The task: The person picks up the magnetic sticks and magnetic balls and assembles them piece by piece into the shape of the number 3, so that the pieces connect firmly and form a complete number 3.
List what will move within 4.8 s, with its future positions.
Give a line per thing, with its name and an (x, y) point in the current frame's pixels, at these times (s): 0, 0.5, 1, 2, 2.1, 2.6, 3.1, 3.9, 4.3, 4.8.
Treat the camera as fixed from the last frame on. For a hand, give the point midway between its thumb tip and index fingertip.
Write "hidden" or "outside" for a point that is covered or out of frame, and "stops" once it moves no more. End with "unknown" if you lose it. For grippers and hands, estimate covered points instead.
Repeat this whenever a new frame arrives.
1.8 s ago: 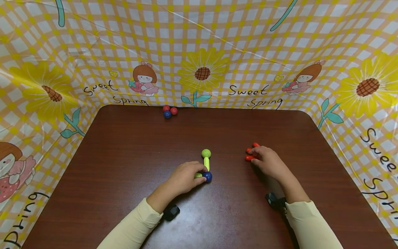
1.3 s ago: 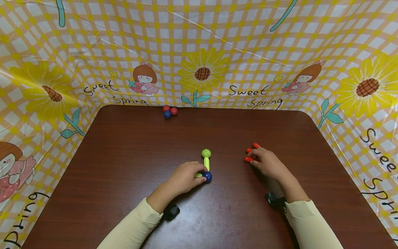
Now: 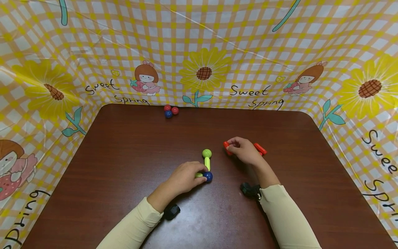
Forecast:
red magnetic stick: (228, 147) (220, 146) (214, 142) (206, 142) stops
left hand: (218, 175) (218, 175) (218, 174) (218, 174) (218, 174) (218, 175) (217, 174) (183, 117) (184, 114) (188, 118)
right hand: (237, 146) (231, 143) (224, 139) (217, 140) stops

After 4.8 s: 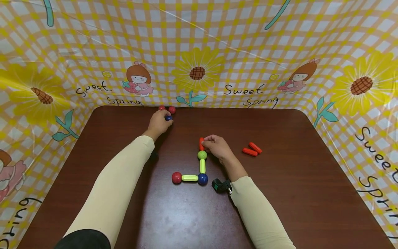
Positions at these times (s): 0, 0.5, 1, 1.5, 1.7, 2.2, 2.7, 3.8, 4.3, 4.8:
blue magnetic ball: (169, 118) (194, 126) (199, 129) (200, 132) (200, 132) (202, 134) stops
left hand: (183, 118) (204, 123) (210, 127) (211, 129) (212, 130) (212, 131) (212, 131) (210, 132) (207, 132) (198, 144)
right hand: (213, 142) (213, 142) (213, 142) (213, 142) (213, 142) (213, 142) (213, 142) (215, 142) (235, 144) (260, 145)

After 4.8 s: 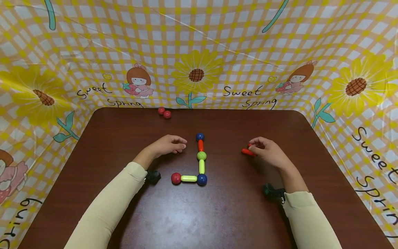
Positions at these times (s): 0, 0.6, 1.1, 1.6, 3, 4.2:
red magnetic stick: (248, 152) (246, 152) (245, 152) (245, 152) (215, 140) (188, 130)
left hand: (197, 145) (188, 171) (189, 176) stops
right hand: (258, 145) (257, 149) (255, 152) (254, 152) (225, 140) (199, 129)

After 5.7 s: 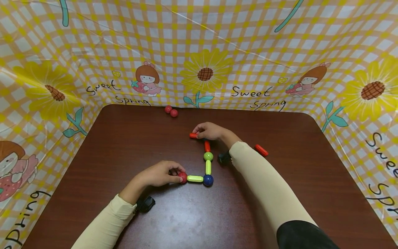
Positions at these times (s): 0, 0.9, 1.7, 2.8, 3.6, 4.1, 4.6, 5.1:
red magnetic ball: (174, 113) (174, 113) (174, 113) (174, 113) (176, 112) (177, 115) (178, 119) (181, 126)

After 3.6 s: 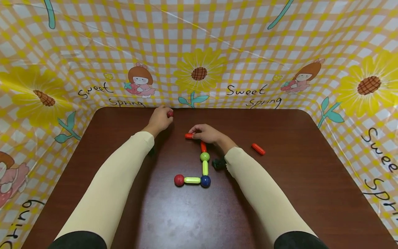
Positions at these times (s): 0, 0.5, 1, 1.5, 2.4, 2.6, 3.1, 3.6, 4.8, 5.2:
red magnetic ball: (170, 113) (172, 116) (173, 120) (176, 127) (180, 135) stops
left hand: (184, 115) (185, 116) (187, 120) (188, 126) (192, 133) stops
right hand: (202, 135) (202, 135) (202, 135) (202, 135) (202, 135) (202, 136) (202, 135) (205, 131) (267, 143) (266, 147)

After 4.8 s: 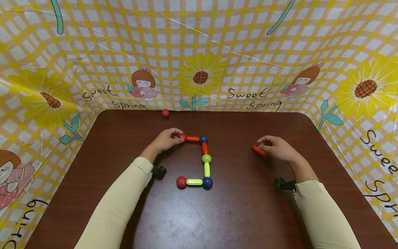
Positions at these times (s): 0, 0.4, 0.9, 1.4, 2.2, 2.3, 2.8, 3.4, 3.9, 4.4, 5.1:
red magnetic stick: (259, 150) (257, 150) (257, 149) (253, 147) (228, 145) (223, 145) (204, 148) (193, 152) (192, 155) stops
left hand: (194, 137) (194, 137) (194, 137) (194, 137) (194, 137) (194, 137) (194, 136) (194, 136) (194, 136) (194, 136) (188, 130)
right hand: (267, 145) (267, 149) (267, 149) (262, 147) (238, 144) (233, 145) (215, 148) (205, 150) (203, 154) stops

